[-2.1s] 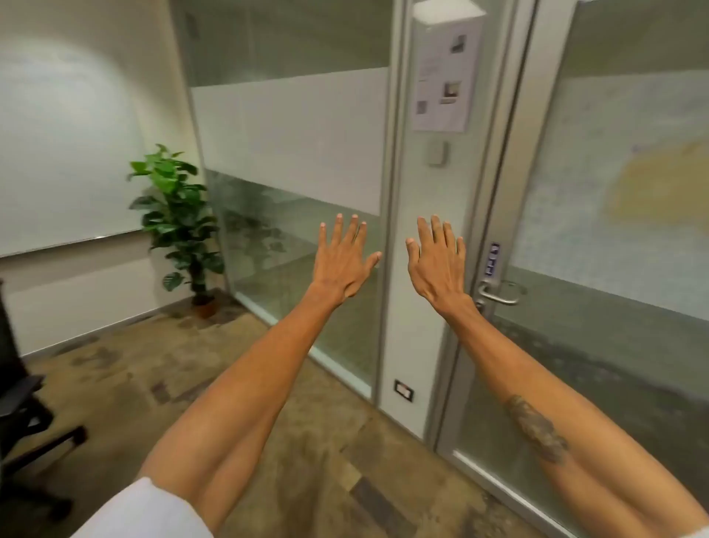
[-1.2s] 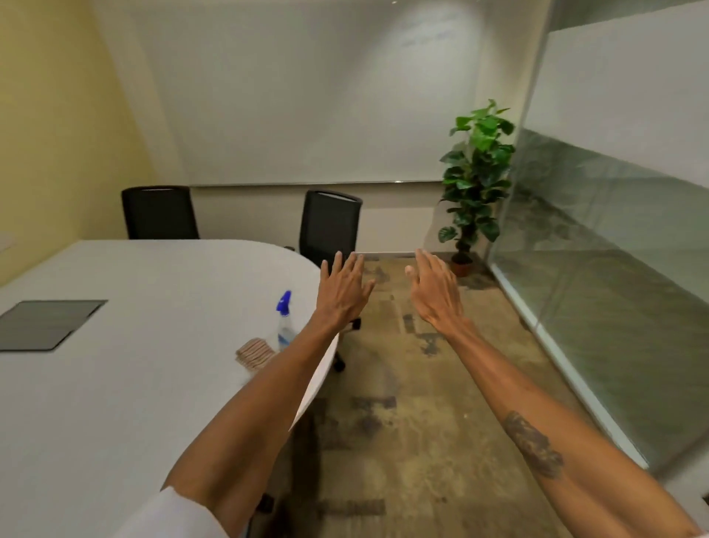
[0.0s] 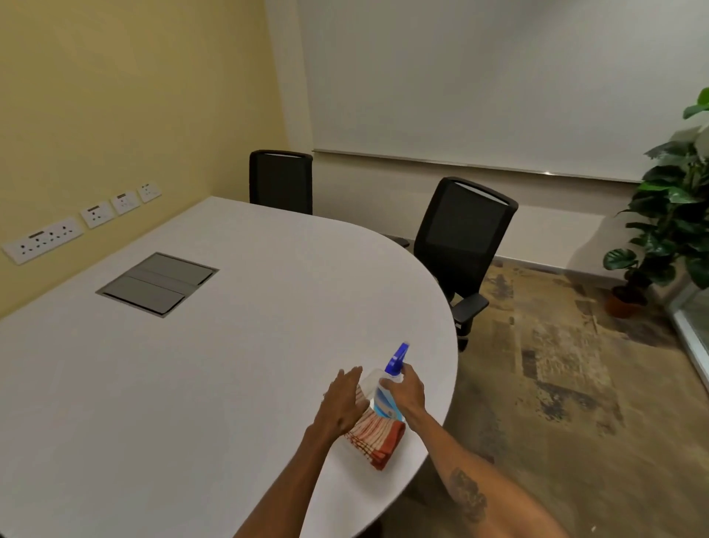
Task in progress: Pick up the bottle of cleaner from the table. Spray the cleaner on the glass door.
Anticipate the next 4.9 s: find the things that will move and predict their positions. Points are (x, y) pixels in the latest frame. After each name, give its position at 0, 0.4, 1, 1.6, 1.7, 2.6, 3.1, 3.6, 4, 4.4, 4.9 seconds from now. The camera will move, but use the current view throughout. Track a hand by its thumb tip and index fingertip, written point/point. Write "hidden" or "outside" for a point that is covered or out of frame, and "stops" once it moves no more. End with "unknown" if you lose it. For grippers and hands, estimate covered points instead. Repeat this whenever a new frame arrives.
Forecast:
clear spray bottle with blue nozzle: (388, 390) (386, 371) (545, 359) outside hidden hidden hidden hidden hidden hidden hidden
left hand: (377, 396)/(359, 367) (383, 385)/(361, 354) (551, 393)/(544, 370) outside unknown
right hand: (384, 381)/(396, 372) (389, 349)/(394, 348) (581, 333)/(594, 317) unknown

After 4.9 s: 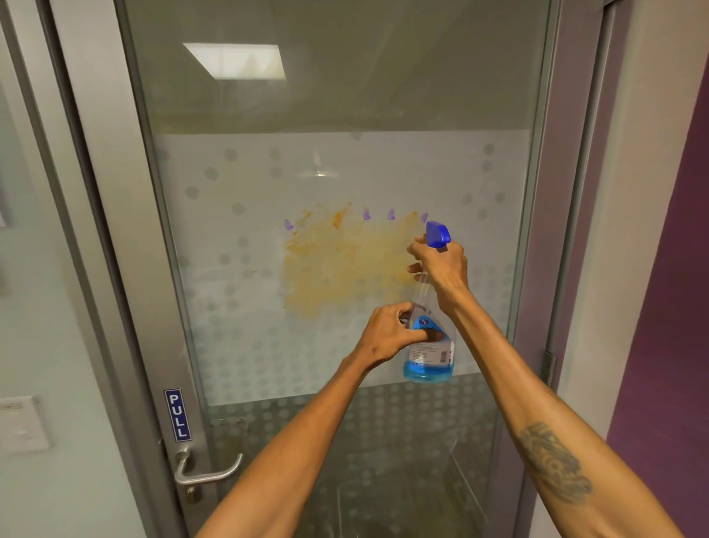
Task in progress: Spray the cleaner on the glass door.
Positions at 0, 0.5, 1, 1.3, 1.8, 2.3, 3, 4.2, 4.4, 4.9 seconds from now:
clear spray bottle with blue nozzle: (429, 318) (433, 315) (405, 311) (363, 313) (301, 324) (291, 339) (238, 475) hidden hidden hidden
left hand: (432, 331)/(424, 316) (430, 330)/(425, 318) (404, 327)/(400, 312) (365, 329)/(359, 313) (306, 336)/(300, 318) (298, 355)/(292, 337) (253, 500)/(233, 461) unknown
right hand: (414, 248)/(418, 247) (423, 242)/(423, 250) (392, 242)/(393, 251) (342, 244)/(341, 253) (275, 254)/(274, 265) (261, 265)/(273, 271) (190, 425)/(212, 420) unknown

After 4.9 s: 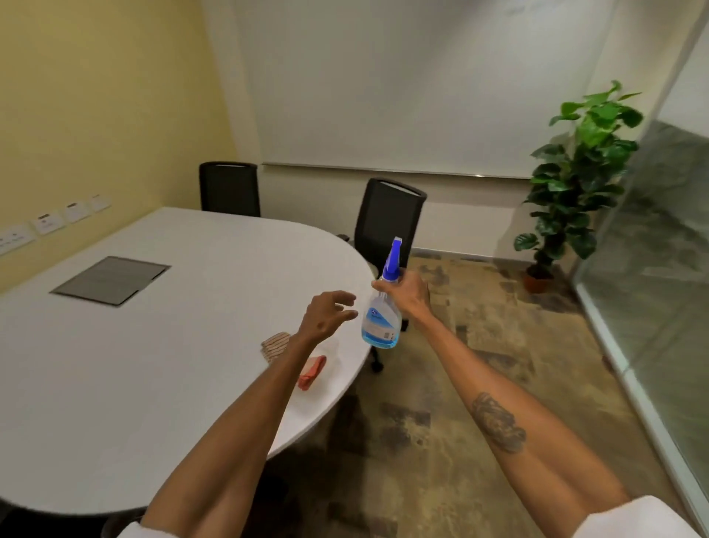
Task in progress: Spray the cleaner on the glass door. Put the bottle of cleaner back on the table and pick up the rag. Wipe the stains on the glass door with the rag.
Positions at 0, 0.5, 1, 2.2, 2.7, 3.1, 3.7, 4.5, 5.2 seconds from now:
clear spray bottle with blue nozzle: (384, 305) (355, 311) (341, 316) (343, 316) (343, 316) (343, 316) hidden hidden hidden
red and white striped rag: (285, 351) (285, 351) (291, 351) (292, 345) (329, 335) (476, 365) outside hidden hidden
left hand: (354, 311)/(352, 301) (294, 338)/(283, 328) (279, 341)/(260, 340) (276, 323)/(275, 319) (326, 307)/(330, 295) (464, 315)/(466, 289) outside unknown
right hand: (372, 283)/(382, 283) (347, 298)/(357, 299) (335, 308)/(346, 308) (358, 318)/(358, 322) (343, 329)/(363, 307) (497, 338)/(497, 324) outside unknown

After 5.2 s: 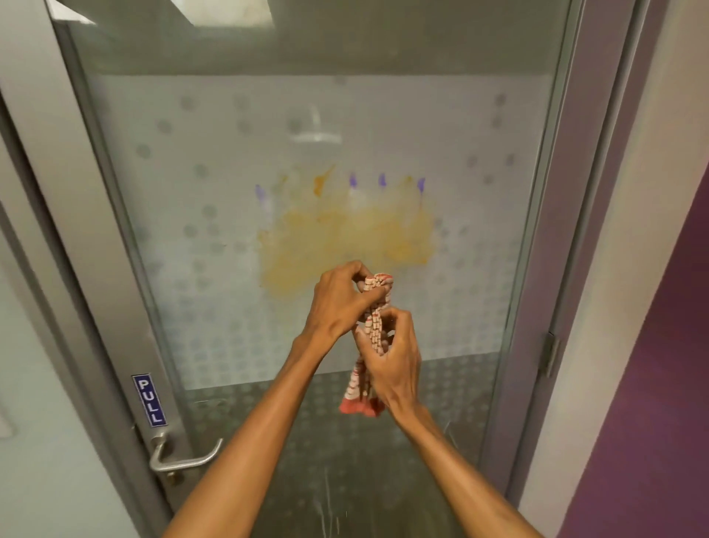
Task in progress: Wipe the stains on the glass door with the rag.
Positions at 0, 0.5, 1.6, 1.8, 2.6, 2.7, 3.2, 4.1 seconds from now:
red and white striped rag: (370, 338) (442, 294) (461, 199) (462, 201) (459, 268) (462, 272) (402, 259) (357, 198)
left hand: (386, 285)/(371, 284) (364, 221)/(360, 222) (214, 209)/(176, 172) (209, 209)/(175, 173) (212, 219)/(179, 182) (213, 219)/(180, 182) (211, 220)/(181, 184) (193, 222)/(180, 186)
right hand: (358, 327)/(380, 315) (456, 286)/(467, 273) (442, 176)/(452, 148) (437, 182)/(452, 150) (432, 269)/(434, 240) (437, 267)/(442, 244) (383, 257)/(382, 229) (327, 187)/(327, 155)

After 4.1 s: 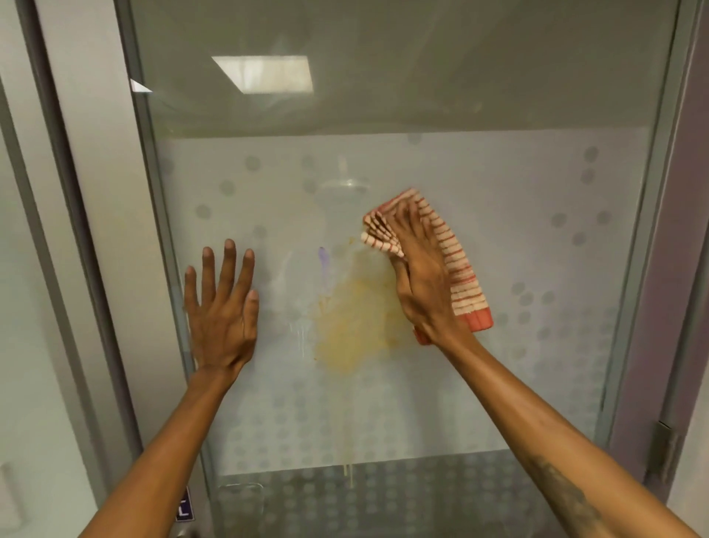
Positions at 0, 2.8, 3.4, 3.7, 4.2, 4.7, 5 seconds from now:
red and white striped rag: (432, 262) (477, 450) (603, 365) (542, 351) (362, 306) (441, 358) (382, 352)
left hand: (247, 288)/(238, 248) (261, 291)/(236, 261) stops
right hand: (397, 250)/(397, 215) (448, 488)/(432, 494) (624, 362)/(598, 344) (525, 343)/(548, 312) (360, 330)/(358, 295) (436, 362)/(422, 335) (367, 359)/(362, 334)

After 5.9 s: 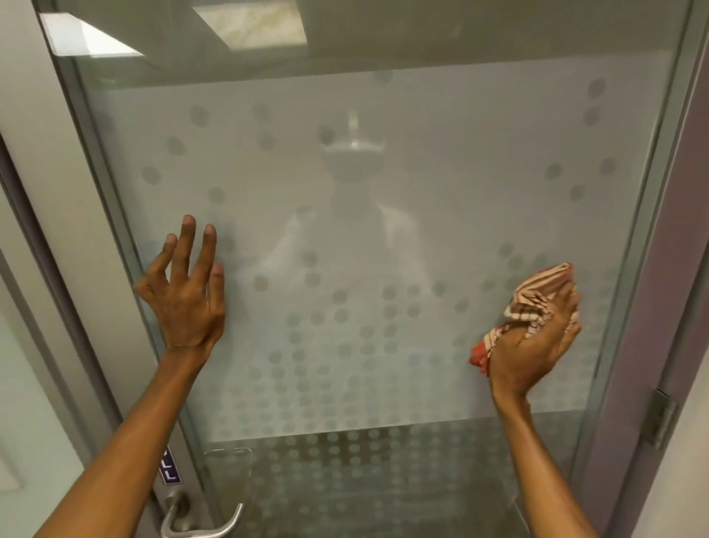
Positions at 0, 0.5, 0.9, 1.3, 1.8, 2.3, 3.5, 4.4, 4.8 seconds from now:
red and white striped rag: (528, 313) (336, 273) (298, 273) (516, 199) (500, 187) (460, 187) (276, 275) (274, 435) (269, 480)
left hand: (212, 262)/(196, 228) (203, 262)/(183, 224) (195, 260)/(172, 224) (200, 261)/(171, 223) (214, 260)/(174, 222) (203, 263)/(175, 224) (177, 265)/(164, 225) (207, 374)/(213, 337) (219, 407)/(238, 411)
right hand: (532, 326)/(561, 299) (328, 288)/(328, 245) (313, 288)/(275, 258) (515, 228)/(534, 165) (478, 176)/(504, 147) (427, 181)/(448, 146) (265, 287)/(233, 269) (279, 383)/(264, 380) (293, 409)/(249, 424)

